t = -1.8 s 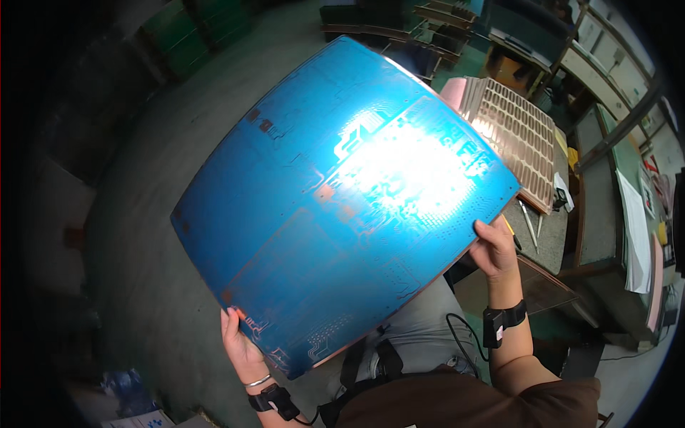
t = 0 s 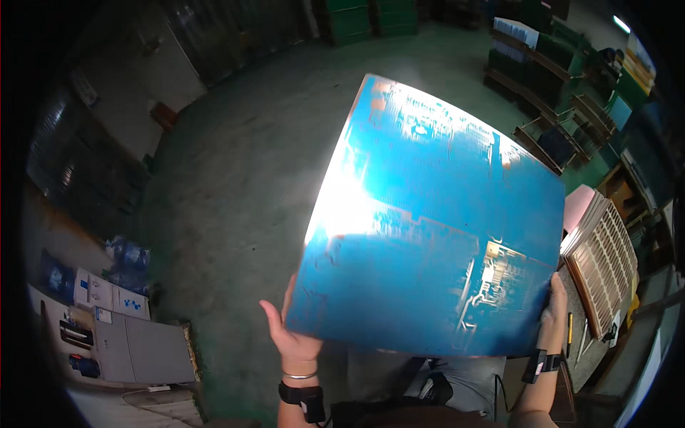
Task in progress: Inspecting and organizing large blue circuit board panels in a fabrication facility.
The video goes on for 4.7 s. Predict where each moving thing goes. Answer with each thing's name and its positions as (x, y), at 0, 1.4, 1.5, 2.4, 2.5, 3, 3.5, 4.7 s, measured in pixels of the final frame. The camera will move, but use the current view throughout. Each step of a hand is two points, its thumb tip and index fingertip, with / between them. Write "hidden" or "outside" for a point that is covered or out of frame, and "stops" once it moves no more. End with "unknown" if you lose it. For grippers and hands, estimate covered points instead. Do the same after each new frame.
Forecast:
large blue circuit board panel: (439, 225) (426, 226) (427, 226) (448, 222) (456, 211) (464, 204) (463, 240) (436, 248)
left hand: (267, 301)/(308, 276) (290, 268)/(297, 256) (289, 268)/(297, 256) (268, 227)/(267, 204) (254, 243)/(248, 221) (340, 274)/(354, 266) (312, 286)/(323, 282) (292, 286)/(316, 282)
right hand: (551, 272)/(543, 269) (549, 310)/(549, 276) (548, 310)/(548, 275) (551, 263)/(541, 254) (558, 262)/(547, 253) (550, 285)/(543, 268) (567, 310)/(575, 281) (569, 281)/(563, 271)

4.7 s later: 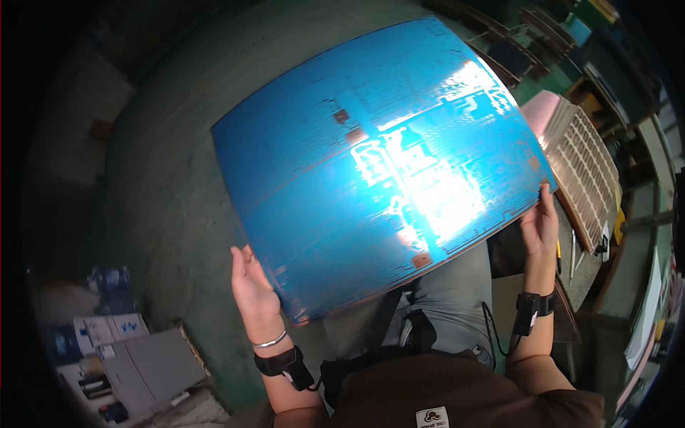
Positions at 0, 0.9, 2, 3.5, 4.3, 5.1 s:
large blue circuit board panel: (375, 166) (361, 158) (362, 177) (351, 151) (397, 120) (406, 142)
left hand: (234, 249)/(258, 237) (227, 252)/(247, 236) (226, 264)/(233, 254) (235, 227)/(258, 200) (283, 237)/(284, 209) (270, 242)/(270, 216)
right hand: (548, 187)/(538, 176) (539, 195)/(531, 181) (541, 189)/(531, 182) (523, 166)/(508, 158) (576, 180)/(553, 162) (564, 193)/(536, 168)

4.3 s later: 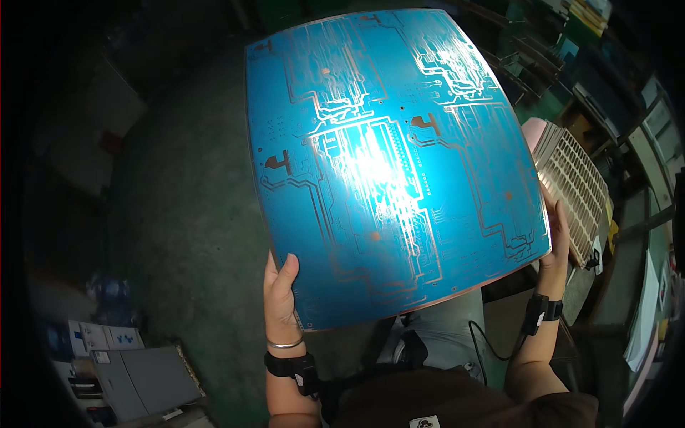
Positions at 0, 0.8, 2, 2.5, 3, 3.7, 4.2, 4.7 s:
large blue circuit board panel: (391, 155) (398, 174) (387, 173) (380, 167) (384, 169) (414, 168) (391, 105) (366, 142)
left hand: (291, 253)/(292, 231) (279, 259)/(279, 237) (274, 277)/(270, 256) (270, 282)/(264, 259) (293, 290)/(288, 276) (321, 289)/(312, 279) (270, 264)/(291, 236) (234, 248)/(240, 235)
right hand: (559, 199)/(537, 184) (544, 210)/(518, 192) (520, 238)/(501, 217) (513, 244)/(494, 225) (516, 208)/(504, 210) (525, 220)/(514, 207) (497, 192)/(480, 179) (533, 188)/(524, 169)

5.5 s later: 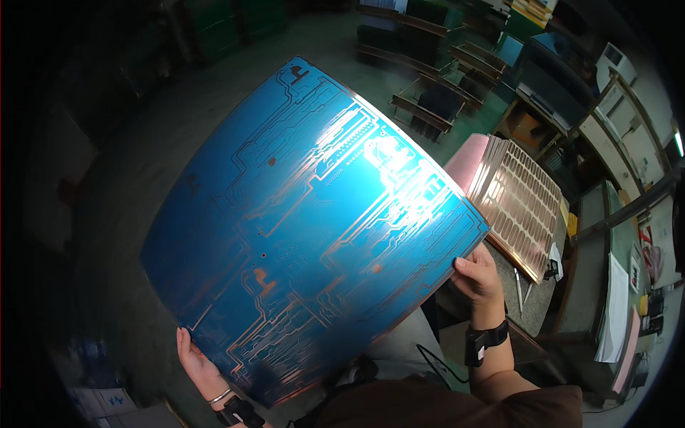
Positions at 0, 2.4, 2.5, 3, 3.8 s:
large blue circuit board panel: (300, 235) (297, 261) (301, 265) (307, 266) (328, 256)
left hand: (183, 330)/(182, 321) (174, 326)/(178, 309) (175, 325)/(180, 306) (177, 322)/(183, 304) (188, 297)/(180, 274)
right hand: (461, 262)/(447, 228) (457, 216)/(449, 217) (458, 216)/(450, 215) (462, 215)/(453, 216) (504, 196)/(495, 184)

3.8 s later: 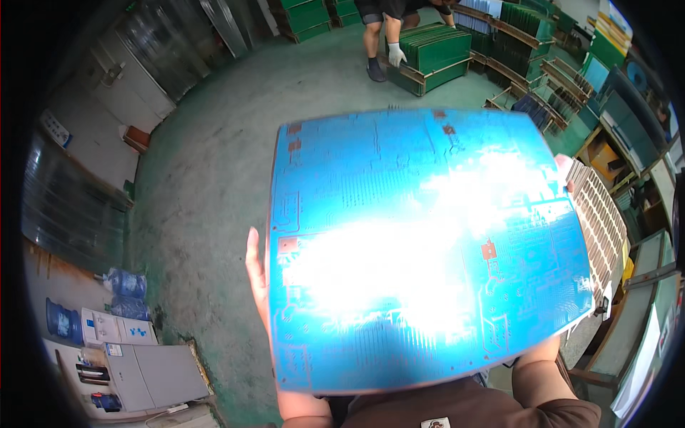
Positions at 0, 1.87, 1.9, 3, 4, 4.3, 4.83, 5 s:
large blue circuit board panel: (423, 241) (412, 200) (412, 201) (415, 214) (394, 201) (394, 191) (392, 185) (395, 191)
left hand: (273, 254)/(265, 232) (285, 266)/(304, 259) (285, 269)/(304, 262) (295, 289)/(313, 288) (262, 291)/(278, 284) (251, 295)/(268, 286) (249, 292)/(268, 297) (251, 291)/(270, 298)
right hand: (577, 218)/(571, 206) (555, 243)/(547, 228) (554, 243)/(545, 228) (537, 244)/(522, 233) (521, 261)/(515, 239) (512, 270)/(507, 244) (504, 284)/(500, 254) (504, 285)/(500, 253)

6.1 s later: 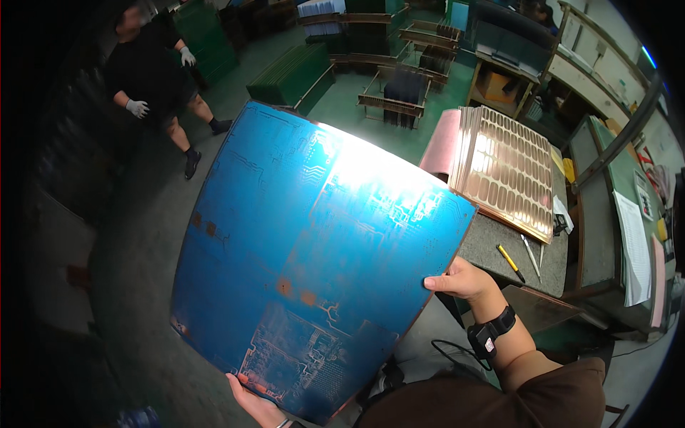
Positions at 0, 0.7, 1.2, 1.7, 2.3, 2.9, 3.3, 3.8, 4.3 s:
large blue circuit board panel: (308, 257) (308, 267) (312, 273) (305, 277) (290, 275) (349, 282) (358, 275) (366, 274) (344, 196)
left hand: (226, 375)/(240, 376) (234, 368)/(243, 372) (244, 355)/(247, 351) (236, 350)/(236, 340) (226, 358)/(222, 347) (249, 336)/(242, 330) (246, 333)/(230, 321) (242, 343)/(254, 328) (308, 295)/(306, 280)
right hand: (427, 282)/(410, 259) (434, 259)/(420, 235) (448, 226)/(433, 207) (458, 213)/(442, 202) (463, 149)/(444, 153) (461, 141)/(431, 136) (482, 190)/(457, 185) (496, 226)/(476, 222) (455, 219)/(439, 205)

